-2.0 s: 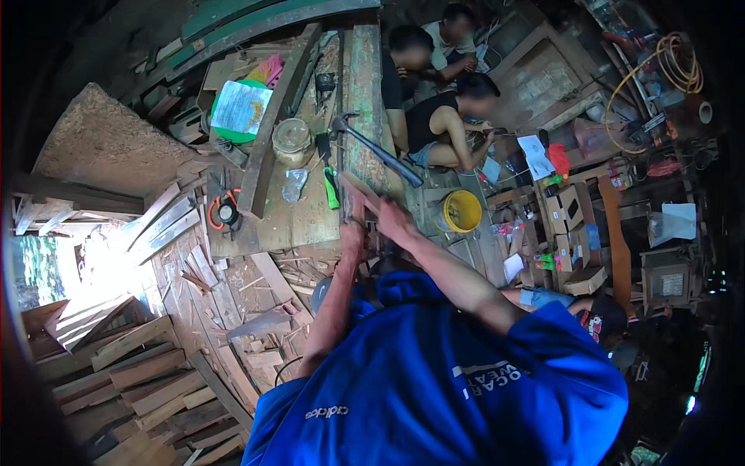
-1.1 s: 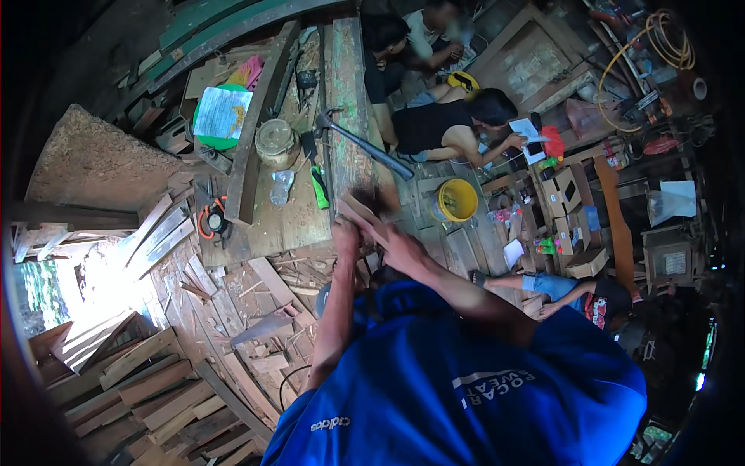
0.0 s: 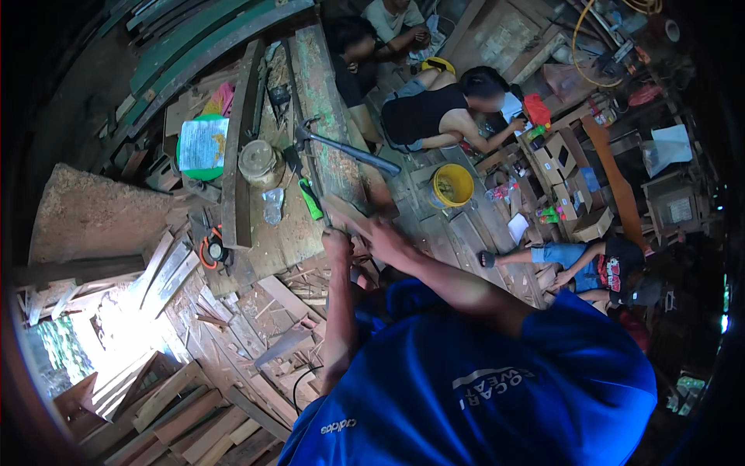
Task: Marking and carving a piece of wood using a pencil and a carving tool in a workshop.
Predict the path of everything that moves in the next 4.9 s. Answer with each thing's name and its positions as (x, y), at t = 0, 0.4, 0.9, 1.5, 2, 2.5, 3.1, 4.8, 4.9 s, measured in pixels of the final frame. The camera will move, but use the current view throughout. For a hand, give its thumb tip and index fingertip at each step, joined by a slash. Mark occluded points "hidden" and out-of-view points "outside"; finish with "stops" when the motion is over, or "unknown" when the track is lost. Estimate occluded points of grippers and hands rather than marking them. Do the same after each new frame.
wooden sanding stick with sandpaper: (354, 219) (360, 230) (344, 223) (327, 188) (337, 185) (333, 191) (337, 201) (337, 195) (370, 216)
short faceted wooden piece: (353, 238) (356, 244) (354, 244) (328, 213) (329, 213) (330, 217) (334, 226) (343, 217) (358, 224)
left hand: (328, 225)/(344, 232) (333, 225)/(345, 236) (328, 232)/(334, 238) (317, 219)/(328, 224) (321, 215)/(336, 222) (321, 212)/(335, 219) (324, 214)/(340, 220) (345, 228)/(343, 231) (354, 222)/(359, 228)
right hand: (374, 234)/(373, 224) (382, 253)/(380, 232) (368, 238)/(365, 220) (346, 204)/(346, 195) (350, 212)/(349, 207) (353, 217)/(353, 209) (358, 228)/(356, 204) (365, 217)/(357, 204) (387, 236)/(372, 204)

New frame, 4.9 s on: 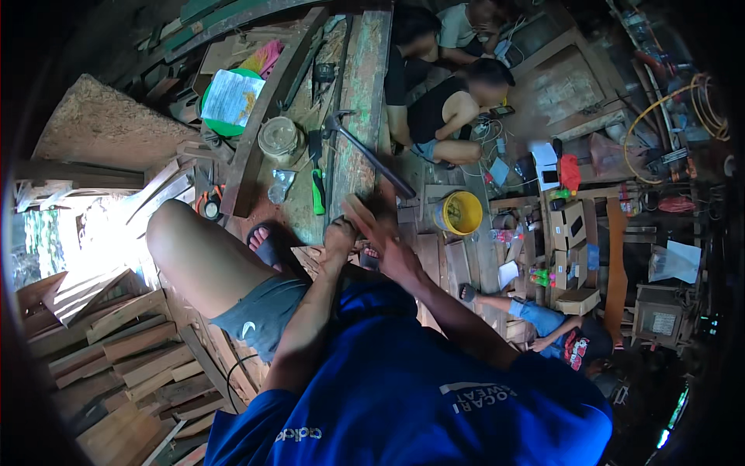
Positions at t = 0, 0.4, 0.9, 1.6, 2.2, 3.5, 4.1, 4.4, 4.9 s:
wooden sanding stick with sandpaper: (369, 227) (348, 238) (362, 223) (373, 230) (371, 251) (357, 227) (369, 233) (362, 222) (350, 194)
short faceted wooden piece: (355, 224) (329, 227) (348, 222) (347, 227) (346, 230) (340, 226) (353, 213) (354, 222) (355, 208)
left hand: (352, 221)/(355, 227) (317, 217)/(325, 220) (343, 207)/(362, 206) (345, 216)/(364, 217) (331, 230)/(349, 236) (335, 222)/(344, 226) (358, 225)/(362, 228) (346, 221)/(354, 226) (360, 224)/(356, 226)
right hand: (379, 251)/(375, 216) (359, 271)/(362, 250) (368, 258)/(379, 234) (382, 264)/(391, 248) (382, 287)/(394, 256) (367, 254)/(376, 234) (380, 249)/(397, 246) (366, 235)/(385, 230) (351, 205)/(369, 201)

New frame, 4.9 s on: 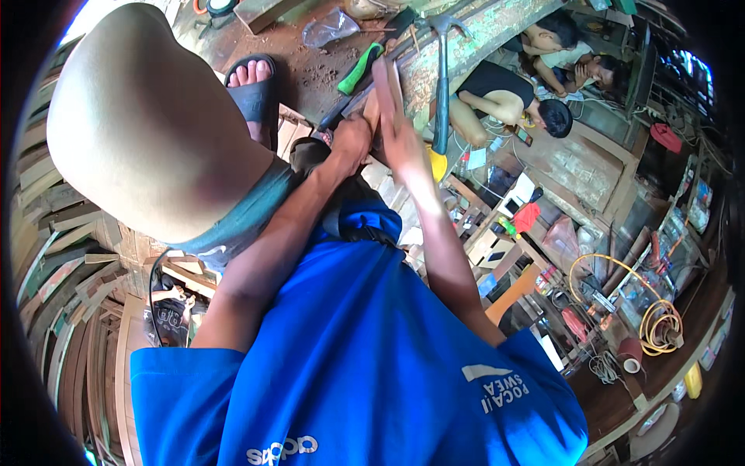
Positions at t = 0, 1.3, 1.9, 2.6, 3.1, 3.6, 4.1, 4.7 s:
wooden sanding stick with sandpaper: (391, 105) (393, 131) (387, 143) (385, 95) (384, 100) (380, 139) (380, 179) (393, 170)
short faceted wooden piece: (371, 113) (368, 130) (358, 132) (359, 108) (364, 127) (355, 138) (363, 131) (378, 128)
left hand: (364, 132)/(358, 129) (365, 110)/(384, 127) (357, 117)/(366, 133) (352, 113)/(356, 128) (363, 108)/(384, 123) (361, 109)/(379, 120) (357, 118)/(373, 129) (366, 134)/(387, 141)
right hand: (387, 118)/(400, 124) (391, 147)/(404, 150) (364, 156)/(396, 121) (375, 114)/(390, 114) (372, 130)/(385, 123) (372, 166)/(382, 160) (373, 209)/(387, 210) (399, 191)/(405, 190)

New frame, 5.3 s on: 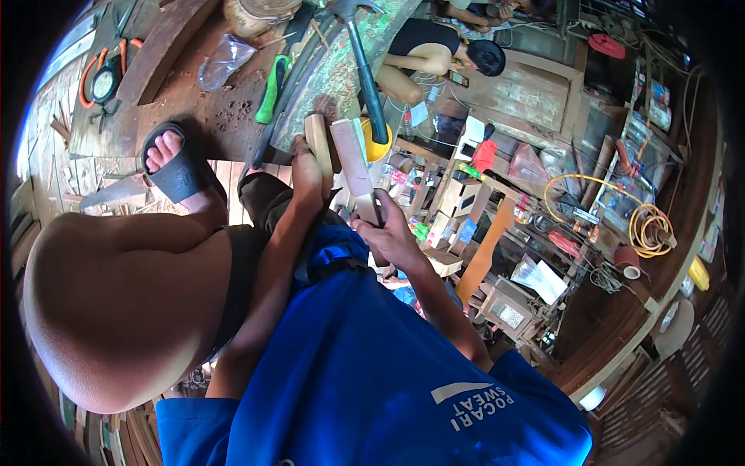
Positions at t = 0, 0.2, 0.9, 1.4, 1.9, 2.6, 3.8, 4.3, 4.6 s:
wooden sanding stick with sandpaper: (359, 177) (365, 175) (405, 153) (413, 171) (392, 179) (356, 154) (319, 116) (318, 171) (321, 168)
short faceted wooden piece: (319, 148) (320, 145) (346, 139) (386, 172) (384, 168) (303, 135) (299, 141) (291, 146) (300, 152)
left hand: (299, 135)/(330, 144) (300, 133)/(330, 135) (373, 151)/(366, 137) (396, 202)/(398, 188) (387, 199)/(386, 188) (300, 121)/(317, 138) (291, 139)/(306, 150) (273, 134)/(287, 135) (287, 137)/(308, 139)
right hand: (358, 222)/(360, 201) (360, 219)/(361, 200) (403, 189)/(385, 166) (411, 195)/(394, 182) (397, 199)/(384, 191) (358, 173)/(351, 166) (319, 152)/(335, 144) (317, 194)/(332, 172) (320, 187)/(335, 167)

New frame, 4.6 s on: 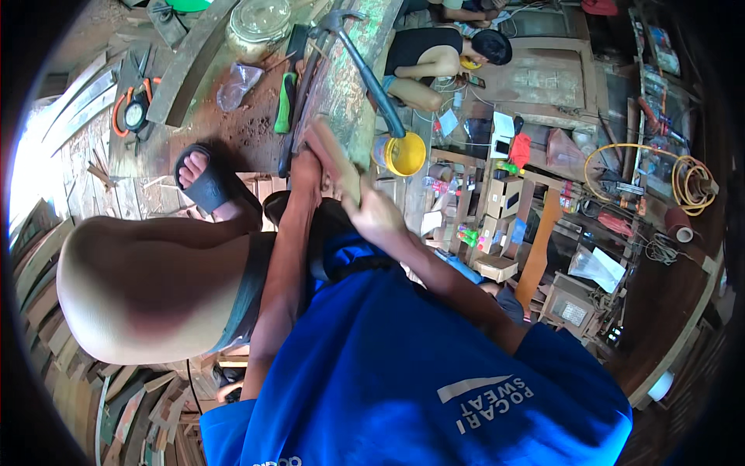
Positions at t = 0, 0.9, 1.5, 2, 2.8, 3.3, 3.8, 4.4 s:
wooden sanding stick with sandpaper: (340, 167) (341, 141) (324, 137) (325, 145) (336, 140) (346, 177) (330, 138) (346, 139)
left hand: (305, 146)/(325, 145) (316, 143)/(333, 149) (297, 150)/(313, 161) (299, 150)/(316, 165) (310, 143)/(331, 148) (314, 150)/(333, 164) (311, 158)/(318, 172) (313, 146)/(332, 154)
right hand: (341, 184)/(355, 165) (349, 169)/(360, 154) (330, 165)/(346, 156) (334, 161)/(351, 149) (343, 164)/(353, 158) (357, 198)/(371, 183) (338, 159)/(352, 140) (349, 163)/(362, 156)

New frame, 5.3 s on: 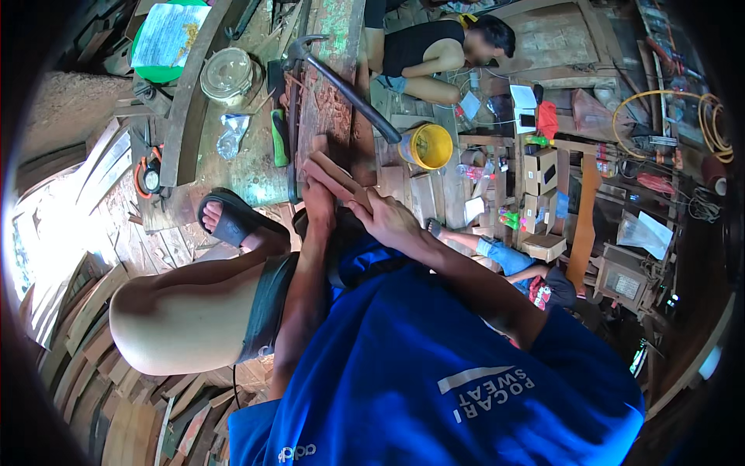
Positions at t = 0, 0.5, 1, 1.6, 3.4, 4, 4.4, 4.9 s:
wooden sanding stick with sandpaper: (342, 185) (322, 124) (314, 131) (334, 165) (331, 189) (327, 201) (322, 178) (297, 138)
short faceted wooden piece: (321, 167) (317, 156) (303, 161) (325, 182) (334, 179) (329, 176) (335, 198) (329, 191)
left hand: (314, 180)/(320, 179) (313, 175)/(315, 171) (298, 167)/(314, 176) (311, 165)/(334, 166) (327, 183)/(335, 182) (319, 183)/(332, 173) (324, 183)/(336, 177) (317, 179)/(329, 175)
right hand: (341, 196)/(355, 189) (328, 153)/(324, 127) (321, 150)/(334, 143) (348, 198)/(343, 161) (335, 199)/(327, 176) (336, 209)/(327, 188) (323, 179)/(317, 162) (298, 143)/(294, 121)

